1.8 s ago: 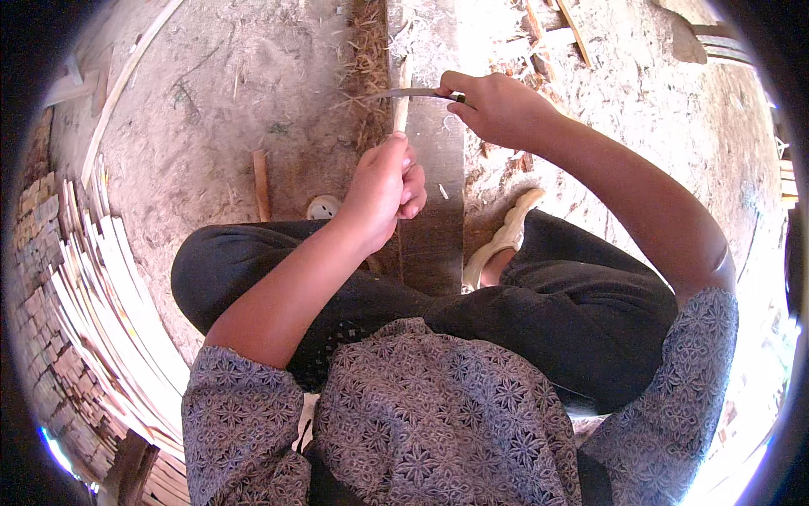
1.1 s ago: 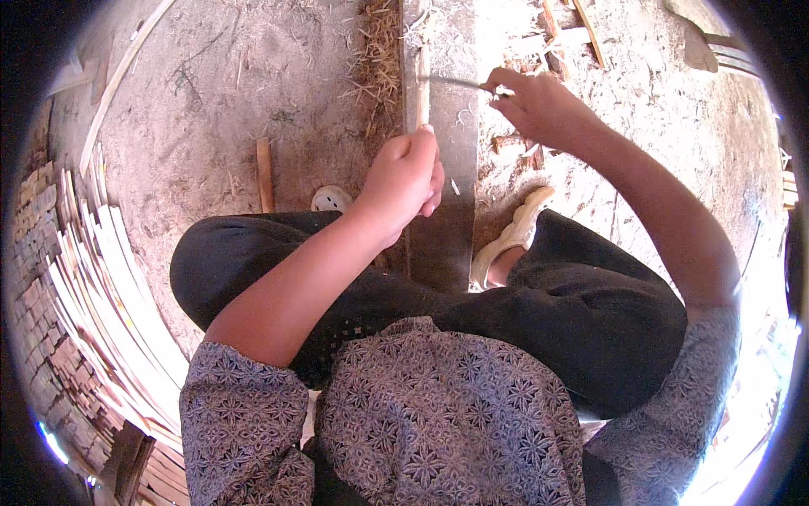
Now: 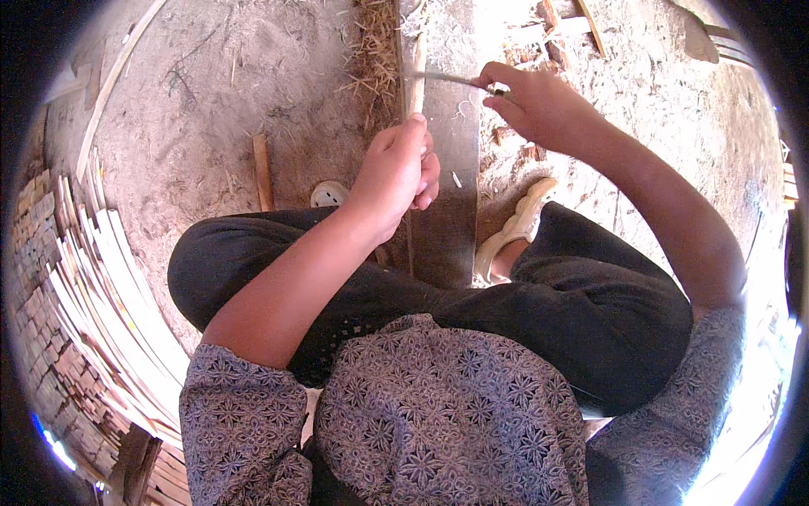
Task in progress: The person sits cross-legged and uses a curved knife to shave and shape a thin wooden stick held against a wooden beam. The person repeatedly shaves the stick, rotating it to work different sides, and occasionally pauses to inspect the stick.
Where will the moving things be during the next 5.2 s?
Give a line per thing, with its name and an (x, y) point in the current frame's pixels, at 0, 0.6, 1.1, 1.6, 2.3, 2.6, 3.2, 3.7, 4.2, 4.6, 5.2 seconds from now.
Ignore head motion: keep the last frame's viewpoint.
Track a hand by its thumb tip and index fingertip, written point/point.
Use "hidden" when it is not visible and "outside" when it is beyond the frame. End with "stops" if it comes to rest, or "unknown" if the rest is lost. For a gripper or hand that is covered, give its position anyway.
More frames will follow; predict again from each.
thin pale wooden stick: (418, 83) (416, 79) (415, 79) (419, 72) (419, 85) (424, 76) (423, 80) (424, 73) (429, 73) (426, 84) (436, 86)
curved knife: (456, 80) (456, 75) (454, 70) (451, 52) (447, 63) (448, 39) (442, 49) (445, 36) (447, 32) (457, 59) (458, 57)
right hand: (491, 101)/(486, 87) (486, 92)/(481, 75) (489, 89)/(483, 76) (477, 73)/(473, 58) (484, 80)/(477, 64) (477, 55)/(474, 43) (470, 66)/(464, 54) (482, 52)/(472, 40) (483, 43)/(471, 32) (498, 76)/(487, 64) (502, 79)/(489, 63)

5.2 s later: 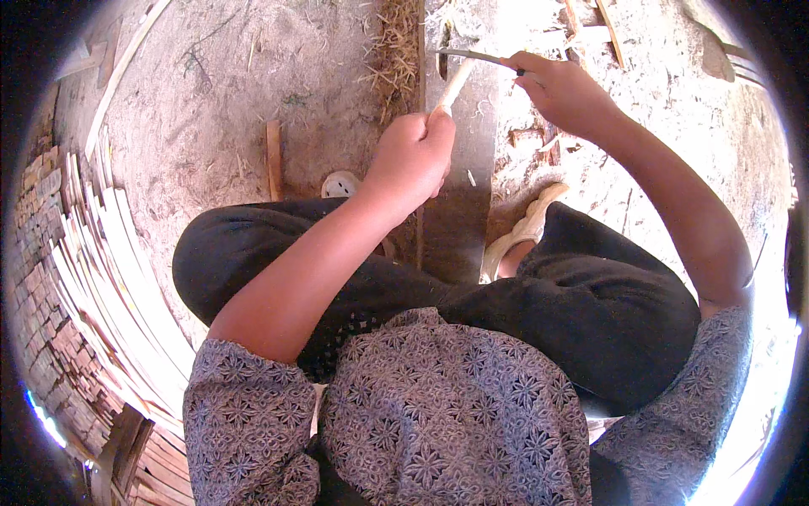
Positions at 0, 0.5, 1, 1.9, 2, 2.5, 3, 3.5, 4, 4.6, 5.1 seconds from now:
thin pale wooden stick: (456, 82) (441, 75) (452, 72) (442, 80) (442, 77) (447, 82) (445, 80) (443, 82) (439, 82) (438, 80) (449, 86)
curved knife: (478, 56) (458, 51) (465, 39) (466, 55) (459, 49) (471, 76) (453, 63) (474, 78) (469, 74) (463, 86) (476, 77)
left hand: (447, 115)/(444, 161) (447, 102)/(424, 137) (466, 116)/(439, 140) (447, 113)/(419, 141) (452, 109)/(424, 137) (453, 114)/(418, 137) (456, 112)/(423, 135) (456, 117)/(419, 137) (457, 117)/(421, 139) (450, 121)/(417, 136) (463, 127)/(427, 141)
right hand: (521, 80)/(508, 63) (494, 73)/(483, 57) (500, 58)/(486, 45) (504, 76)/(494, 64) (497, 69)/(485, 57) (510, 104)/(493, 86) (495, 83)/(485, 68) (517, 103)/(504, 88) (514, 94)/(503, 81) (516, 111)/(501, 92) (514, 98)/(499, 80)

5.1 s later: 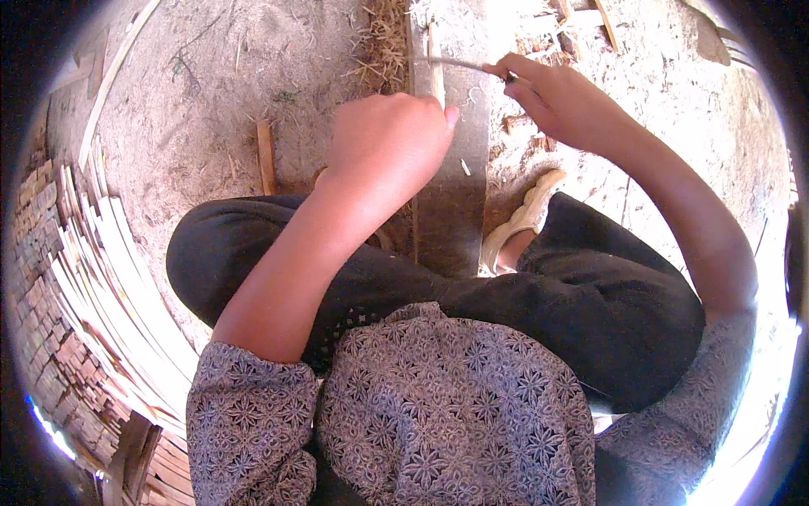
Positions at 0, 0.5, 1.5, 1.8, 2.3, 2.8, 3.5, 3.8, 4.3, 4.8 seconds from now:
thin pale wooden stick: (436, 73) (436, 68) (424, 71) (434, 60) (435, 55) (437, 52) (425, 56) (436, 55) (432, 54) (426, 53)
curved knife: (465, 63) (468, 48) (434, 51) (450, 46) (469, 44) (464, 33) (458, 64) (449, 37) (454, 31) (458, 32)
left hand: (453, 115)/(416, 131) (454, 116)/(417, 132) (431, 95)/(401, 109) (439, 90)/(409, 102) (446, 95)/(414, 104) (448, 93)/(418, 101) (439, 105)/(409, 116) (438, 101)/(409, 112) (444, 96)/(411, 109) (436, 95)/(403, 110)
right hand: (506, 83)/(489, 66) (504, 72)/(494, 59) (482, 74)/(468, 59) (490, 66)/(477, 53) (509, 69)/(492, 54) (500, 54)/(494, 46) (510, 85)/(497, 69) (481, 55)/(470, 41) (492, 50)/(488, 46) (500, 53)/(489, 38)

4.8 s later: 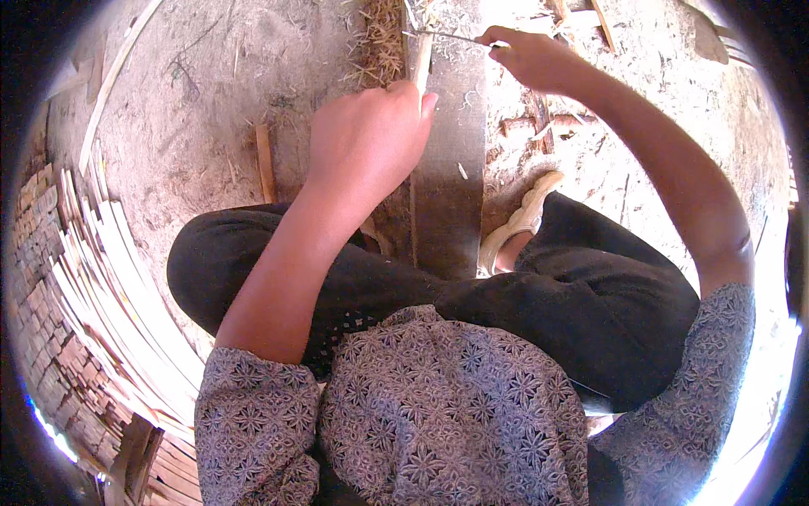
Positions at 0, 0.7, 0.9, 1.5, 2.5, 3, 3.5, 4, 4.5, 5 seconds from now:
curved knife: (455, 37) (456, 59) (456, 38) (461, 30) (465, 30) (459, 28) (458, 28) (455, 36) (457, 33) (464, 26)
left hand: (432, 102)/(400, 117) (419, 107)/(389, 124) (424, 106)/(393, 122) (426, 99)/(394, 116) (429, 95)/(397, 113) (431, 100)/(395, 116) (424, 89)/(393, 110) stops
right hand: (496, 57)/(485, 43) (495, 75)/(481, 59) (488, 57)/(476, 44) (494, 48)/(486, 36) (500, 48)/(490, 37) (490, 47)/(481, 34) (487, 48)/(477, 35) (485, 53)/(476, 41) (489, 51)/(479, 38) (494, 47)/(482, 33)

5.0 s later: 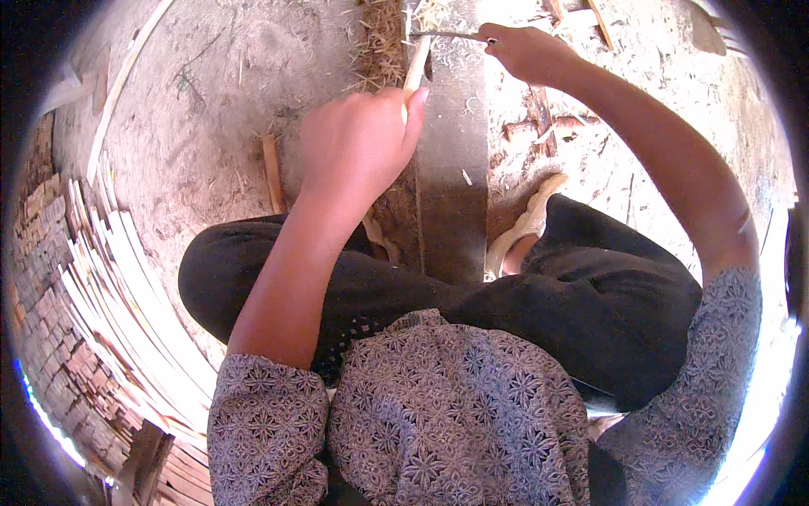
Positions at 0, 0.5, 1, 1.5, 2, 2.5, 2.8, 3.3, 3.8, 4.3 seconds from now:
thin pale wooden stick: (417, 66) (422, 64) (423, 67) (423, 66) (419, 69) (407, 69) (421, 64) (404, 71) (397, 67) (397, 65)
curved knife: (454, 34) (459, 36) (457, 34) (463, 31) (446, 40) (445, 65) (448, 36) (433, 48) (433, 55) (412, 66)
left hand: (416, 99)/(389, 118) (429, 98)/(397, 112) (432, 108)/(400, 117) (440, 111)/(405, 119) (430, 110)/(398, 119) (414, 100)/(386, 116) (426, 94)/(398, 111) (408, 88)/(384, 105) (395, 86)/(375, 109) (391, 82)/(373, 110)
right hand: (485, 53)/(473, 40) (493, 54)/(485, 43) (491, 49)/(483, 41) (499, 37)/(491, 30) (483, 44)/(476, 37) (473, 72)/(460, 61) (478, 50)/(470, 41) (470, 60)/(463, 53) (471, 69)/(460, 58) (465, 72)/(453, 61)

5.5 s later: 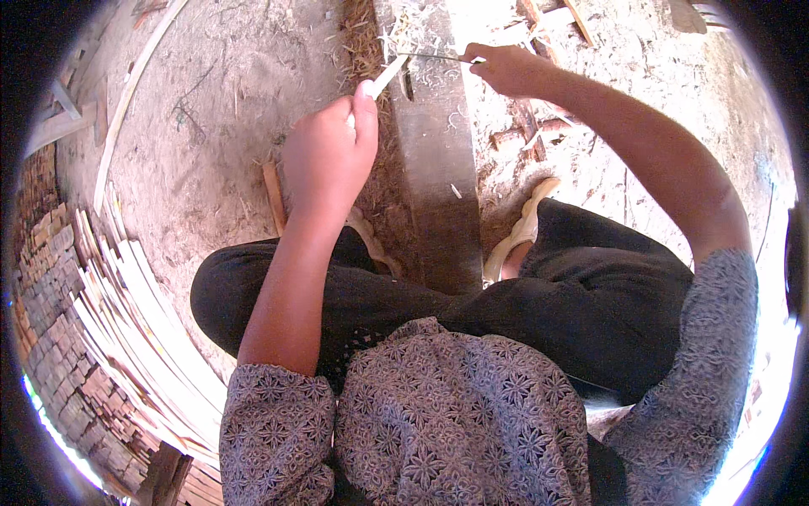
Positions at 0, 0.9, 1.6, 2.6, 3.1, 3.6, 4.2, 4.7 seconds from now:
thin pale wooden stick: (387, 76) (375, 89) (380, 84) (369, 90) (370, 88) (372, 94) (375, 117) (374, 123)
curved knife: (440, 56) (400, 78) (405, 74) (394, 84) (406, 71) (410, 78) (412, 100) (393, 113)
left hand: (361, 94)/(353, 122) (357, 96)/(342, 119) (352, 93)/(340, 118) (349, 100)/(335, 122) (351, 101)/(337, 118) (350, 119)/(334, 135) (360, 142)/(343, 162) (372, 149)/(349, 163)
right hand: (466, 73)/(459, 68) (441, 85)/(433, 73) (435, 88)/(425, 77) (432, 87)/(424, 78) (437, 72)/(434, 65) (435, 86)/(430, 76) (438, 108)/(430, 97) (450, 114)/(439, 106)

